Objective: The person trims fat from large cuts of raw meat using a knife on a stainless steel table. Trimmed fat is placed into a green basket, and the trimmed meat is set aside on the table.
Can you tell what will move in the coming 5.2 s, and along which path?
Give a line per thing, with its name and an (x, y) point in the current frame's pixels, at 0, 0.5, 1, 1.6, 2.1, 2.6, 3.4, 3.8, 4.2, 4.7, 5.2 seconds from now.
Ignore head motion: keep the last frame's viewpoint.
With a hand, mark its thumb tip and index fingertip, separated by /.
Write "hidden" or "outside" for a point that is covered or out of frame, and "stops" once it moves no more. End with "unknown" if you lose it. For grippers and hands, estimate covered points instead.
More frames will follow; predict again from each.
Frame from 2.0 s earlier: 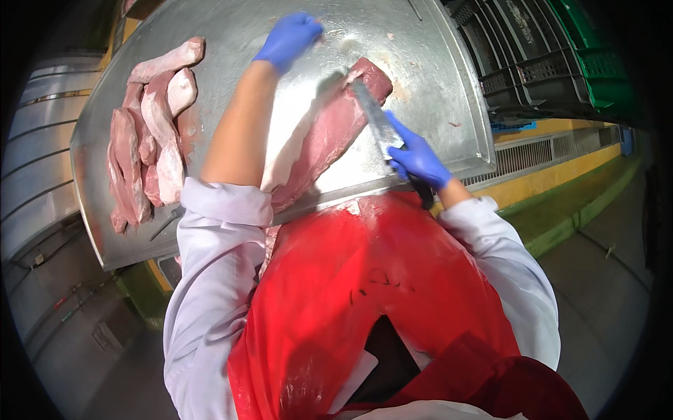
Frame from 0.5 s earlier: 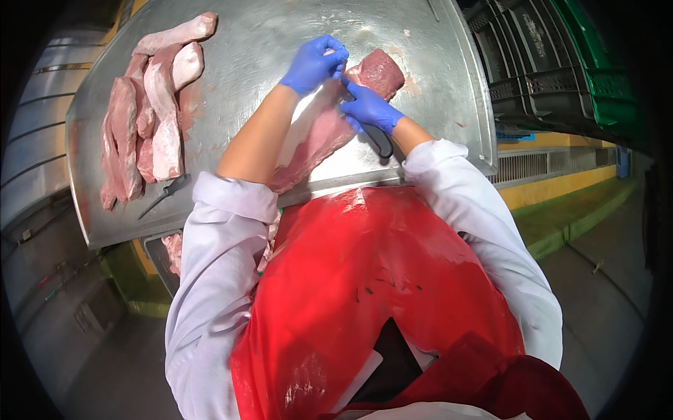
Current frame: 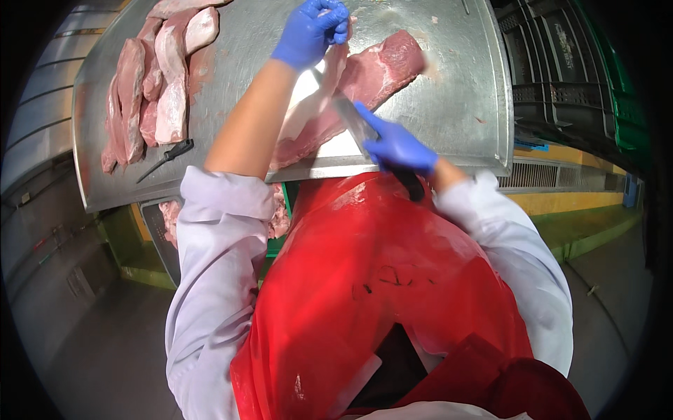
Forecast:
large black-handled knife: (363, 130) (332, 128) (308, 131) (290, 156) (243, 163) (341, 81) (430, 160) (507, 132) (489, 129) stops
long pink pork loin: (345, 97) (336, 103) (319, 117) (311, 120) (311, 120) (311, 117) (377, 63) (377, 63) (382, 61) (382, 47) hidden
long strip of trimmed fat: (334, 61) (308, 77) (266, 117) (182, 189) (128, 240) hidden hidden hidden hidden hidden hidden
left hand: (347, 11)/(343, 16) (322, 3)/(318, 8) (251, 28)/(251, 28) (101, 147)/(103, 146) (97, 304)/(100, 305) (265, 172)/(253, 145) (248, 92)/(258, 85) unknown
right hand: (361, 131)/(355, 95) (335, 138)/(332, 100) (316, 153)/(314, 116) (293, 166)/(287, 132) (255, 172)/(241, 144) (348, 95)/(345, 61) (438, 184)/(441, 147) (500, 154)/(516, 124) (491, 158)/(500, 129) stops

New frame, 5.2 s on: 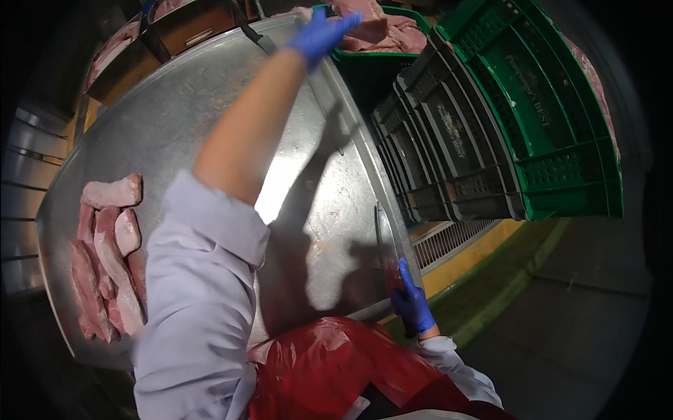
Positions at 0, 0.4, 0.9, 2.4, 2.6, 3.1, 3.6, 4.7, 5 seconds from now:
large black-handled knife: (391, 268) (356, 269) (304, 297) (367, 274) (323, 245) (284, 264) (255, 257) (301, 279) (255, 260)
fat-covered pork loin: (116, 268) (116, 268) (119, 262) (234, 244) (236, 256) (233, 272) (233, 274) (225, 281) (227, 270)
left hand: (358, 27)/(328, 17) (200, 253)/(177, 240) (136, 258)/(111, 260) (252, 220)/(245, 218) (237, 234)/(230, 234) (233, 252)/(230, 252) (226, 255)/(223, 253) (183, 293)/(178, 288) (230, 291)/(217, 281)
right hand: (395, 295)/(402, 263) (363, 290)/(363, 257) (320, 321)/(313, 291) (371, 293)/(376, 260) (327, 267)/(329, 230) (288, 271)/(267, 251) (271, 265)/(241, 247) (318, 284)/(295, 264) (264, 272)/(247, 244)

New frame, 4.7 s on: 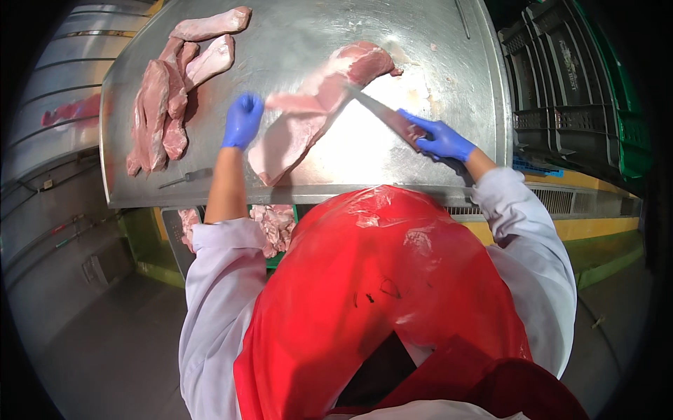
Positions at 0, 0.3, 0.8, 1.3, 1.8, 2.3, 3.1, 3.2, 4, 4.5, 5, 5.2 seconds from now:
large black-handled knife: (402, 125) (362, 88) (321, 107) (315, 162) (278, 137) (285, 193) (315, 147) (327, 128) (355, 153) (376, 85) (325, 82) (328, 144)
fat-covered pork loin: (316, 110) (321, 102) (320, 102) (314, 109) (301, 114) (283, 136) (288, 126) (288, 126) (309, 109) (301, 117) (307, 112) (310, 111)
long strip of trimmed fat: hidden hidden hidden (289, 122) (268, 162) (255, 191) (185, 277) (199, 272) hidden hidden hidden hidden
left hand: (265, 109)/(260, 106) (321, 116)/(310, 103) (316, 91)/(311, 79) (297, 94)/(292, 79) (327, 129)/(327, 110) (315, 200)/(296, 184) (164, 295)/(162, 291) (175, 289)/(173, 287) (258, 149)/(247, 136) (327, 77)/(316, 82) (323, 65)/(313, 74) (311, 59)/(305, 67)
right hand: (417, 138)/(402, 108) (367, 103)/(361, 70) (333, 123)/(316, 95) (321, 168)/(311, 135) (296, 173)/(301, 144) (278, 194)/(284, 179) (317, 162)/(314, 128) (328, 145)/(327, 111) (360, 151)/(364, 119) (370, 97)/(386, 67) (325, 102)/(330, 71) (326, 139)/(326, 105)

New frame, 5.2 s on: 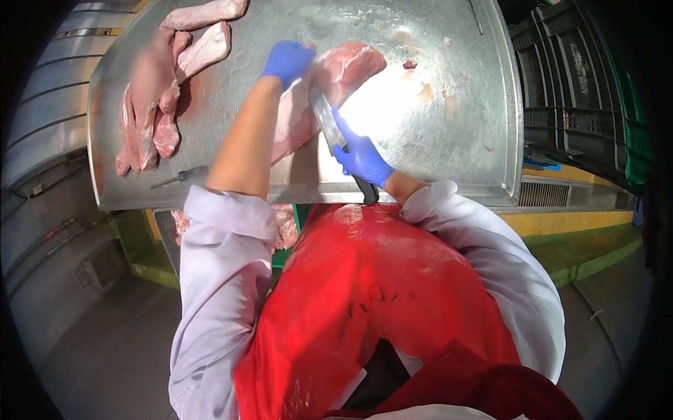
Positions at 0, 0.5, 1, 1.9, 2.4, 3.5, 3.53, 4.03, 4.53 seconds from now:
large black-handled knife: (336, 139) (313, 111) (290, 155) (252, 159) (227, 177) (385, 91) (376, 87) (329, 92) (300, 145)
fat-covered pork loin: (310, 103) (313, 98) (304, 99) (280, 120) (283, 117) (316, 99) (311, 98) (307, 102) (298, 111)
long strip of trimmed fat: hidden (296, 66) (263, 91) (170, 229) (124, 277) hidden hidden hidden hidden
long strip of trimmed fat: hidden hidden hidden hidden hidden hidden hidden (317, 62) (279, 75)
left hand: (316, 47)/(308, 56) (297, 42)/(298, 47) (267, 38)/(266, 45) (134, 150)/(148, 167) (96, 330)/(86, 328) (330, 60)/(319, 62) (323, 60)/(313, 64) (319, 51)/(314, 56) (274, 36)/(276, 41)
right hand: (334, 133)/(333, 97) (321, 132)/(316, 97) (299, 167)/(296, 130) (249, 168)/(251, 141) (230, 186)/(225, 160) (376, 94)/(397, 63) (367, 90)/(386, 60) (325, 100)/(331, 70) (300, 149)/(301, 112)

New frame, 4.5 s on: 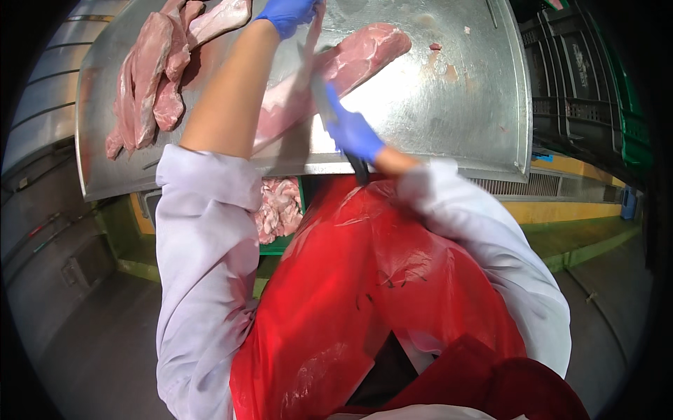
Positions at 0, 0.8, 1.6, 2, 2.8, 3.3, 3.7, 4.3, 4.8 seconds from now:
large black-handled knife: (328, 113) (278, 143) (307, 84) (342, 151) (518, 145) (513, 130) (520, 139) (489, 124) (459, 119)
fat-covered pork loin: (328, 79) (271, 117) (296, 88) (344, 65) (346, 61) (347, 59) outside hidden hidden
long strip of trimmed fat: (312, 40) (219, 109) hidden hidden hidden hidden hidden hidden hidden
broad fat-covered pork loin: (148, 76) (148, 76) (148, 76) (148, 76) (148, 76) (148, 76) (148, 76) (148, 76) (156, 51)
left hand: (313, 2)/(314, 7) (206, 16)/(212, 26) (273, 143)/(260, 114) (249, 75)/(238, 67) unknown
right hand: (328, 117)/(330, 81) (273, 147)/(276, 107) (309, 85)/(307, 56) (359, 169)/(345, 134) (513, 168)/(529, 142) (512, 157)/(521, 130) (518, 163)/(527, 140) (489, 144)/(497, 113) (457, 141)/(468, 108)

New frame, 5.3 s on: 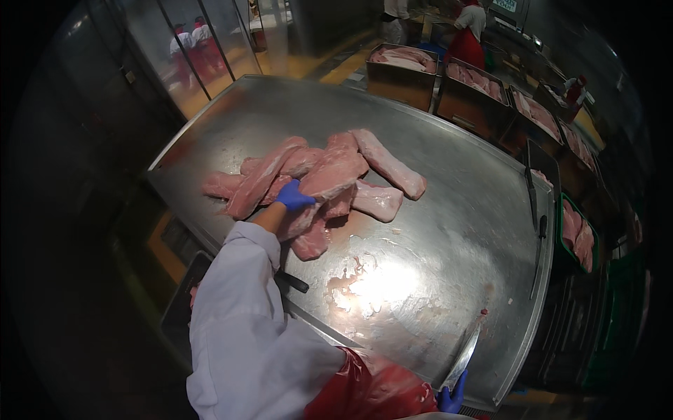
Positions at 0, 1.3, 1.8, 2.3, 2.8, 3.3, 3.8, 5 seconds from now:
large black-handled knife: (454, 376) (483, 394) (523, 349) (509, 372) (490, 370) (490, 350) (506, 333) (505, 342)
broad fat-covered pork loin: (321, 187) (449, 314) (468, 330) (471, 325) (477, 331) stops
left hand: (316, 202)/(302, 182) (418, 335)/(424, 317) (478, 352)/(489, 346) (495, 338)/(493, 336) (504, 326)/(501, 323) (512, 313)/(510, 312) (508, 317)/(509, 311) (500, 317)/(495, 319)
right hand: (446, 391)/(465, 372) (476, 397)/(492, 387) (517, 348)/(527, 344) (503, 374)/(514, 366) (488, 368)/(505, 354) (486, 353)/(501, 335) (499, 343)/(513, 326) (497, 347)/(515, 334)

